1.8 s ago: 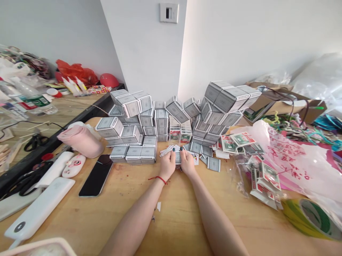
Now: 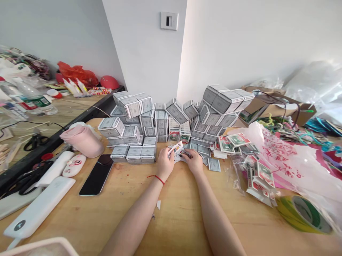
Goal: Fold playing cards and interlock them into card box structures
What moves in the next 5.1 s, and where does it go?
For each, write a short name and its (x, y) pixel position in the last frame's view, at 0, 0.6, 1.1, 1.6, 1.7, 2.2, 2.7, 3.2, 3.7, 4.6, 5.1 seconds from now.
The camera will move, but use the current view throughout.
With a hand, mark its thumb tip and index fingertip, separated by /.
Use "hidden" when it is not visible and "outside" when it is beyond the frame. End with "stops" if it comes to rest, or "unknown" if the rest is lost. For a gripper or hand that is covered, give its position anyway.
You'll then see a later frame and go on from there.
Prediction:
face playing card: (175, 149) (171, 147) (170, 146) (169, 145) (168, 145) (173, 148) (175, 152) stops
face playing card: (181, 157) (180, 159) (179, 159) (180, 159) (181, 157) (179, 150) (181, 152) stops
left hand: (173, 153)/(173, 152) (170, 151)/(169, 148) (168, 150)/(167, 148) (166, 149)/(166, 148) (165, 149)/(165, 148) (170, 152)/(168, 148) (172, 152)/(172, 148) stops
right hand: (184, 154)/(184, 150) (174, 165)/(177, 152) (172, 165)/(174, 155) (181, 152)/(184, 154) (184, 150)/(186, 154) (181, 151)/(180, 149) (180, 153)/(181, 150) (181, 151)/(179, 153) stops

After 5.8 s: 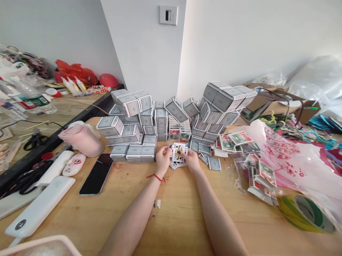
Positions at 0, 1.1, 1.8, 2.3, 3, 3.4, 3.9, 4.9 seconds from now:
left hand: (171, 149)/(172, 149) (178, 155)/(181, 152) (177, 154)/(176, 156) (174, 151)/(174, 157) (171, 150)/(172, 155) stops

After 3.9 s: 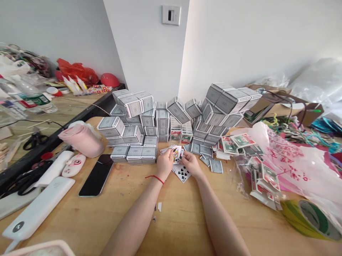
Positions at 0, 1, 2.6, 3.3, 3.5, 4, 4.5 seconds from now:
left hand: (173, 152)/(174, 156) (173, 154)/(174, 156) (171, 152)/(172, 158) (171, 153)/(171, 160) (172, 153)/(171, 160) (170, 151)/(171, 157) (167, 151)/(168, 150)
right hand: (179, 158)/(176, 155) (182, 154)/(180, 151) (183, 149)/(177, 151) (180, 150)/(176, 156) (180, 152)/(178, 159) (179, 151)/(176, 158) (177, 153)/(174, 147)

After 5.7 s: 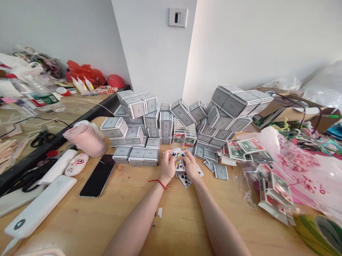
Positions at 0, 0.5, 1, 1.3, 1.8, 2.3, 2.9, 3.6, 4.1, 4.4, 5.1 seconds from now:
face playing card: (178, 161) (178, 162) (179, 163) (177, 158) (177, 157) (177, 156) (179, 160) (180, 155) (178, 154) (178, 152) (179, 157)
face playing card: (179, 161) (179, 163) (180, 163) (178, 159) (178, 157) (178, 157) (179, 160) (181, 156) (179, 155) (179, 153) (179, 158)
right hand: (183, 157)/(180, 155) (182, 157)/(182, 157) (184, 154)/(183, 157) (182, 155)/(180, 155) (181, 156)/(180, 156) (181, 157)/(182, 158) (180, 158)/(179, 158) (187, 153)/(186, 155) (184, 154)/(183, 149) (184, 154)/(186, 152) (183, 154)/(183, 154)

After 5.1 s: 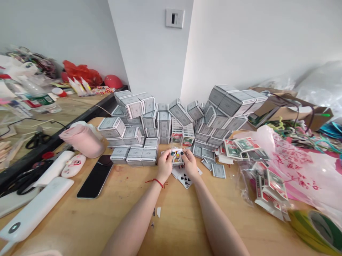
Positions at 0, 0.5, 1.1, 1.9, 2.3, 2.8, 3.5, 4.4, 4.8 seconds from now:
right hand: (181, 154)/(181, 153) (180, 155)/(180, 154) (181, 156)/(179, 157) (177, 156)/(177, 159) (178, 155)/(178, 157) (177, 156)/(177, 157) (178, 155)/(179, 157) (177, 156)/(178, 151) (177, 157)/(177, 149)

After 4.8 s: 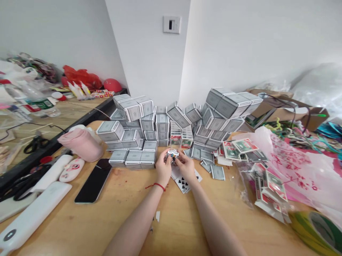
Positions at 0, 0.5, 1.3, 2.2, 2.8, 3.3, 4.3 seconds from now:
face playing card: (173, 154) (173, 158) (177, 160) (186, 155) (182, 156) (181, 157) (177, 158)
face playing card: (174, 155) (174, 158) (178, 160) (187, 156) (183, 156) (183, 157) (178, 158)
left hand: (169, 158)/(169, 150) (167, 157)/(168, 148) (173, 158)/(178, 153) (170, 157)/(170, 154) (180, 165)/(180, 166) (178, 168)/(177, 170) (176, 167)/(176, 168)
right hand: (176, 160)/(176, 151) (178, 159)/(176, 152) (179, 158)/(177, 157) (190, 154)/(187, 153) (186, 155)/(188, 159) (184, 155)/(187, 158) (180, 157)/(179, 153)

